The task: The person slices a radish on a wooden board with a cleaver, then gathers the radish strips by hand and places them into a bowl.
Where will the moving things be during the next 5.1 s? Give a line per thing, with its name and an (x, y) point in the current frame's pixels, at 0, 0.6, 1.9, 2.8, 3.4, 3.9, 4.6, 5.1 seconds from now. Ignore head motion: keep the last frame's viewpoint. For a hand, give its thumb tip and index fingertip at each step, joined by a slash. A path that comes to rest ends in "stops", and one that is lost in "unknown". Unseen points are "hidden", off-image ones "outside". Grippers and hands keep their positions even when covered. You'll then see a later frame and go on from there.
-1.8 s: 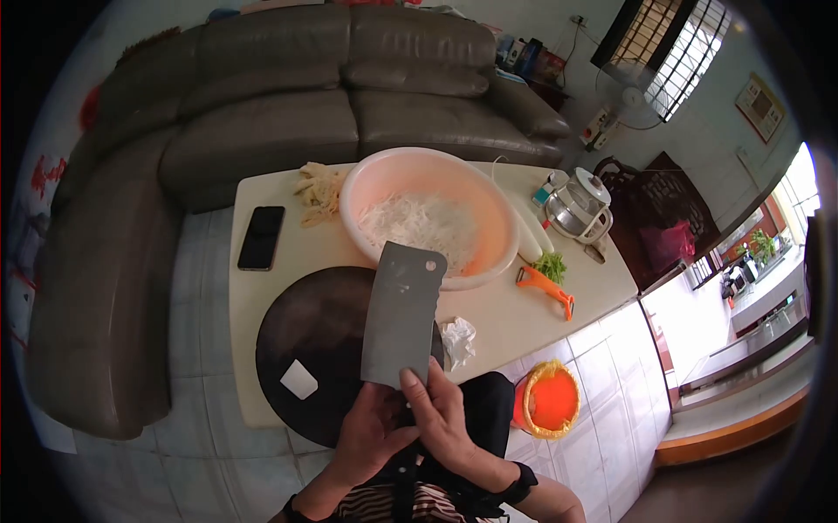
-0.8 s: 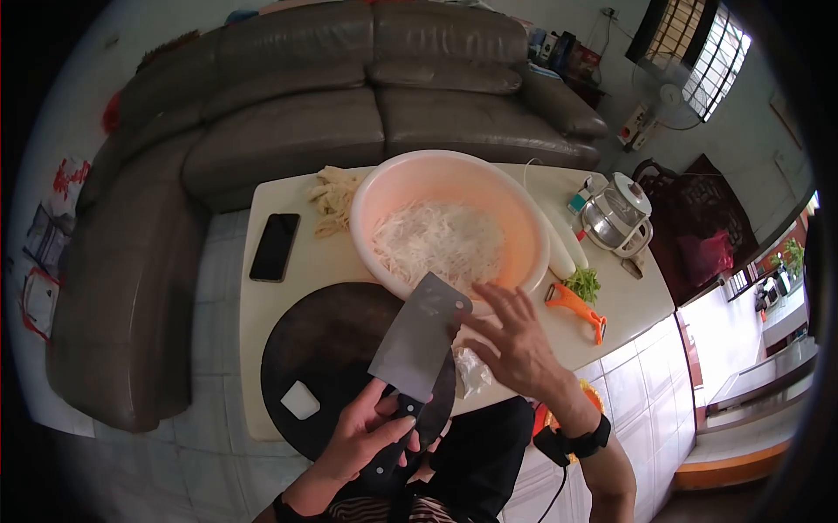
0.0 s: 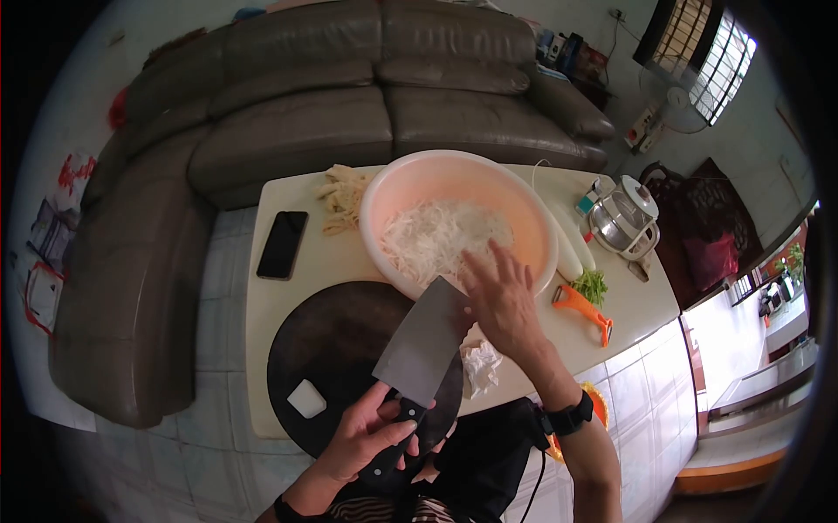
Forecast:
steel cleaver: (424, 344) (393, 358) (508, 459) (410, 449) (360, 466) (361, 467) (332, 454) (339, 457)
thin white radish slice: hidden hidden (421, 388) (358, 455) (361, 445) (361, 449) (353, 442) (363, 449)
left hand: (414, 426)/(413, 375) (402, 447)/(388, 387) (428, 391)/(422, 367) (349, 460)/(350, 453) (349, 481)/(354, 473) (347, 489)/(350, 483) (346, 483)/(353, 474) (350, 482)/(355, 473)
right hand: (463, 290)/(464, 262) (475, 361)/(475, 364) outside/(503, 511) (442, 508)/(438, 492) (424, 513)/(404, 478) (428, 508)/(410, 478) (399, 490)/(390, 459) (409, 494)/(399, 467)

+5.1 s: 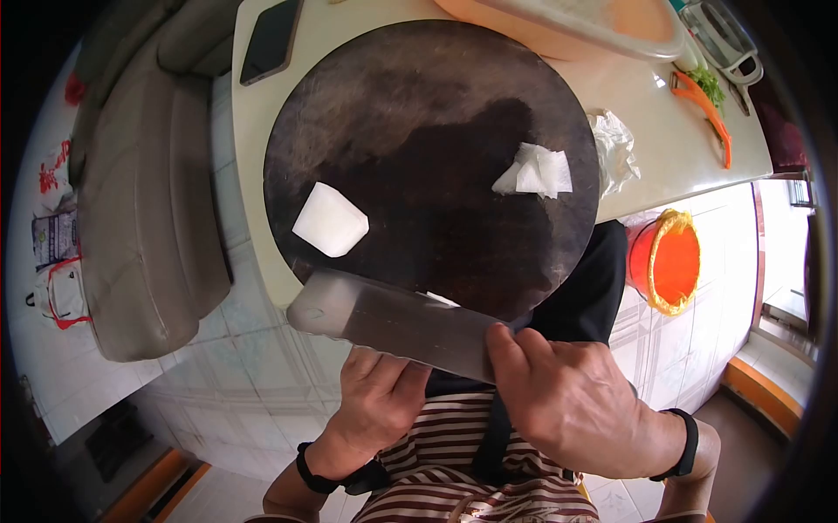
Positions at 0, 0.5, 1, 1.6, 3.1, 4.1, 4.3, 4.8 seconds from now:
steel cleaver: (398, 326) (403, 330) (405, 333) (402, 333) (398, 341) (394, 296) (404, 299) (412, 335)
thin white radish slice: (439, 298) (433, 298) (431, 300) hidden (426, 306) (432, 321) (437, 321) hidden
left hand: (422, 361)/(429, 345) (418, 359)/(427, 346) (418, 359)/(428, 345) (415, 363)/(424, 348) (416, 369)/(424, 353) (423, 354)/(421, 337) (422, 345)/(423, 325) (420, 365)/(426, 345)
right hand: (526, 383)/(510, 331) (524, 387)/(512, 336) (526, 392)/(512, 339) (524, 389)/(508, 339) (525, 400)/(510, 347) (516, 362)/(509, 329) (528, 357)/(518, 327) (541, 392)/(524, 332)

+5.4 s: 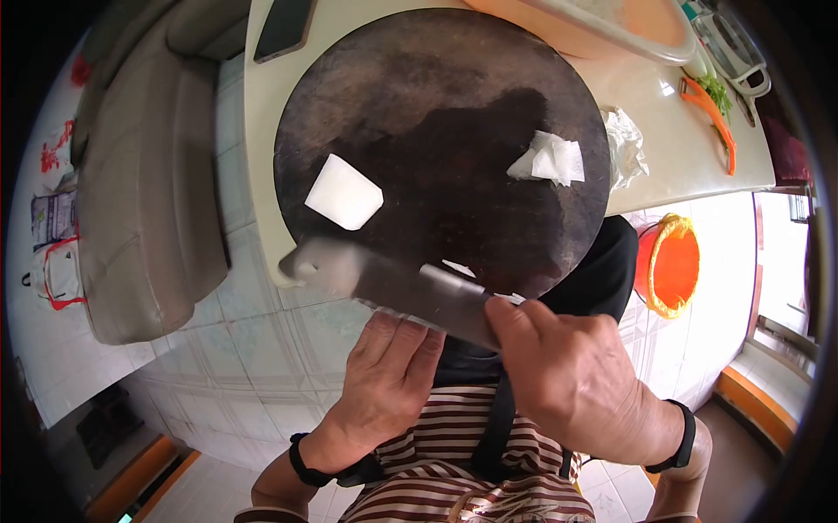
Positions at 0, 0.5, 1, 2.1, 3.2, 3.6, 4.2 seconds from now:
steel cleaver: (395, 292) (394, 300) (397, 306) (400, 310) (404, 316) (402, 308) (387, 293)
right hand: (527, 357)/(506, 298) (524, 362)/(503, 303) (524, 368)/(502, 308) (529, 374)/(510, 318) (537, 369)/(514, 322) (544, 362)/(539, 340) (531, 345)/(526, 330)

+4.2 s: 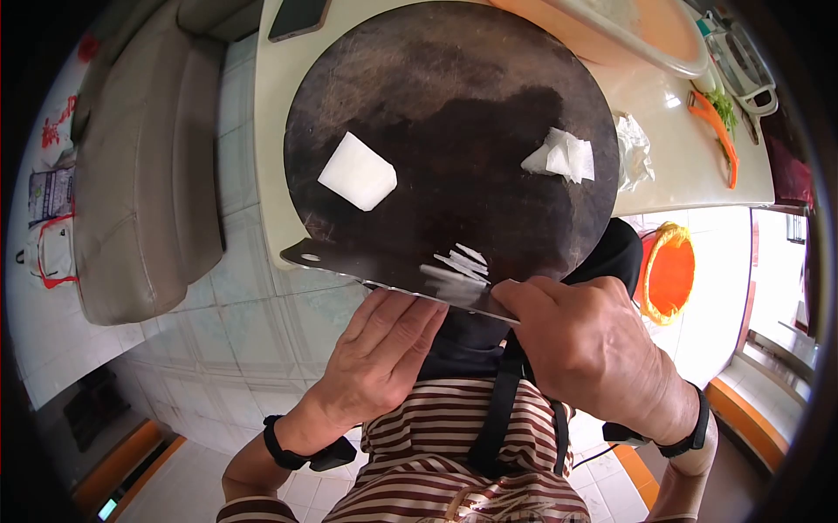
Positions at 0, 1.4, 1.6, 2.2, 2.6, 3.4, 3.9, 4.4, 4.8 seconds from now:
steel cleaver: (397, 277) (414, 291) (390, 284) (516, 178) (527, 206) (659, 227) (650, 254) (647, 269) (660, 273)
small bunch of radish strips: (461, 265) (461, 265) (461, 265) (461, 265) (466, 263) (475, 258) (460, 238) (464, 246) (458, 248)
left hand: (426, 336)/(434, 311) (428, 328)/(437, 309) (422, 331)/(438, 306) (434, 270)/(435, 229) (461, 248)/(502, 219) (474, 259)/(484, 239) (524, 307)/(539, 302) (472, 261)/(475, 254) (488, 245)/(493, 235)
right hand: (539, 336)/(536, 320) (554, 346)/(550, 325) (532, 344)/(531, 325) (556, 289)/(556, 325) (573, 299)/(561, 329) (648, 315)/(630, 333) (643, 331)/(625, 349) (638, 344)/(619, 359) (649, 345)/(627, 362)

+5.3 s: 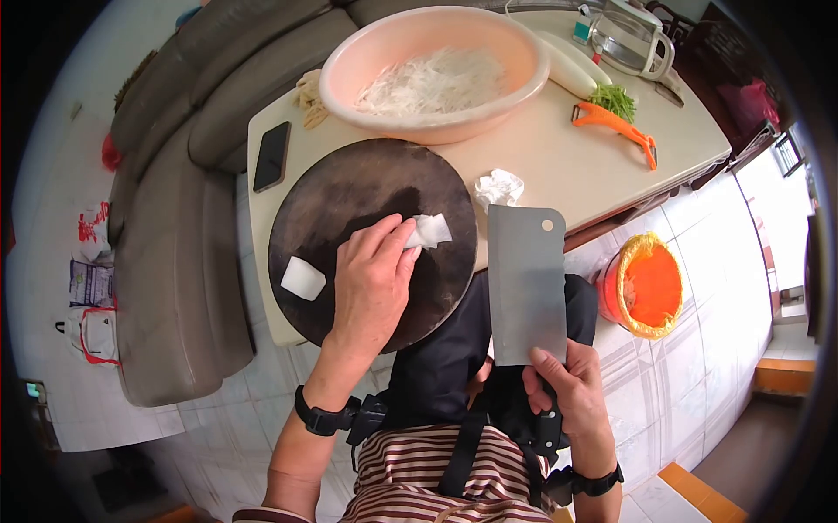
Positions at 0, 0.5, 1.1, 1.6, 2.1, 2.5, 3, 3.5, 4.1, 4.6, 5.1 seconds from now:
steel cleaver: (526, 286) (526, 288) (411, 321) (365, 361) (364, 364) (342, 345) (331, 352) (342, 358) (363, 303) (415, 285) (476, 238)
thin white radish slice: (415, 235) (433, 230) (353, 344) (352, 370) (354, 336) (358, 369) (352, 338) (354, 342) hidden hidden hidden
left hand: (414, 251)/(410, 222) (424, 236)/(425, 218) (346, 347)/(343, 334) (346, 364)/(339, 356) (352, 373)/(352, 360) (352, 372)/(351, 358) (351, 374)/(351, 360) (350, 377)/(349, 363) (358, 364)/(353, 335) (345, 359)/(348, 338) (360, 328)/(358, 308)
right hand: (536, 346)/(526, 364) (534, 350)/(528, 369) (462, 394)/(466, 396) (439, 407)/(427, 381) (437, 413)/(429, 389) (417, 398)/(410, 376) (408, 394)/(401, 375) (423, 400)/(415, 382) (419, 361)/(432, 367) (450, 357)/(462, 376) (540, 298)/(546, 298)

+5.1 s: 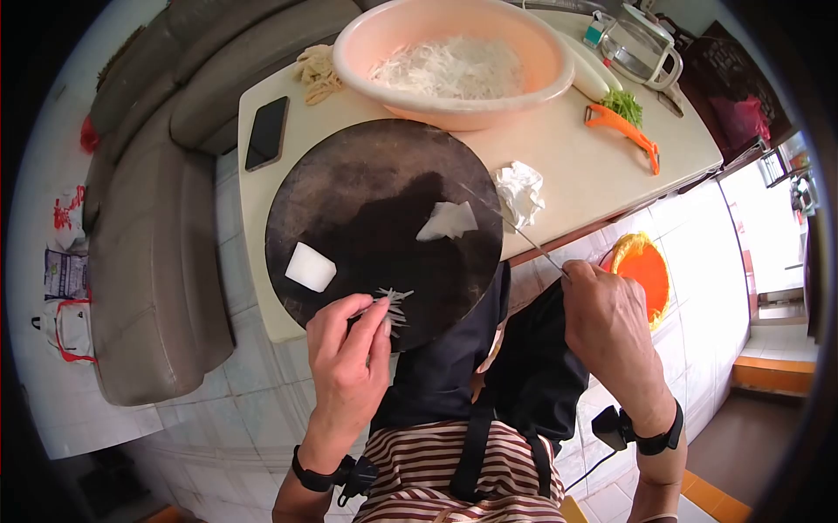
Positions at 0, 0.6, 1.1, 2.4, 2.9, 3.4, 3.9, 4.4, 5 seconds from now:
steel cleaver: (513, 230) (531, 251) (539, 266) (385, 362) (358, 344) (352, 352) (356, 356) (355, 357) (358, 331)
thin white radish slice: hidden (447, 213) (461, 218) (375, 336) (371, 370) (374, 336) (372, 338) (373, 341) (372, 366)
left hand: (384, 324)/(386, 302) (451, 251)/(455, 229) (444, 224)/(463, 197) (359, 374)/(355, 369) (357, 372)/(359, 368) (358, 373)/(359, 371) (358, 372)/(359, 367) (356, 373)/(356, 368) (366, 356)/(365, 344)
right hand: (575, 292)/(581, 292) (578, 325)/(584, 330) (578, 339)/(586, 348) (479, 408)/(462, 365) (451, 398)/(434, 356) (447, 397)/(429, 363) (445, 405)/(428, 366) (449, 406)/(434, 372) (450, 380)/(446, 364)

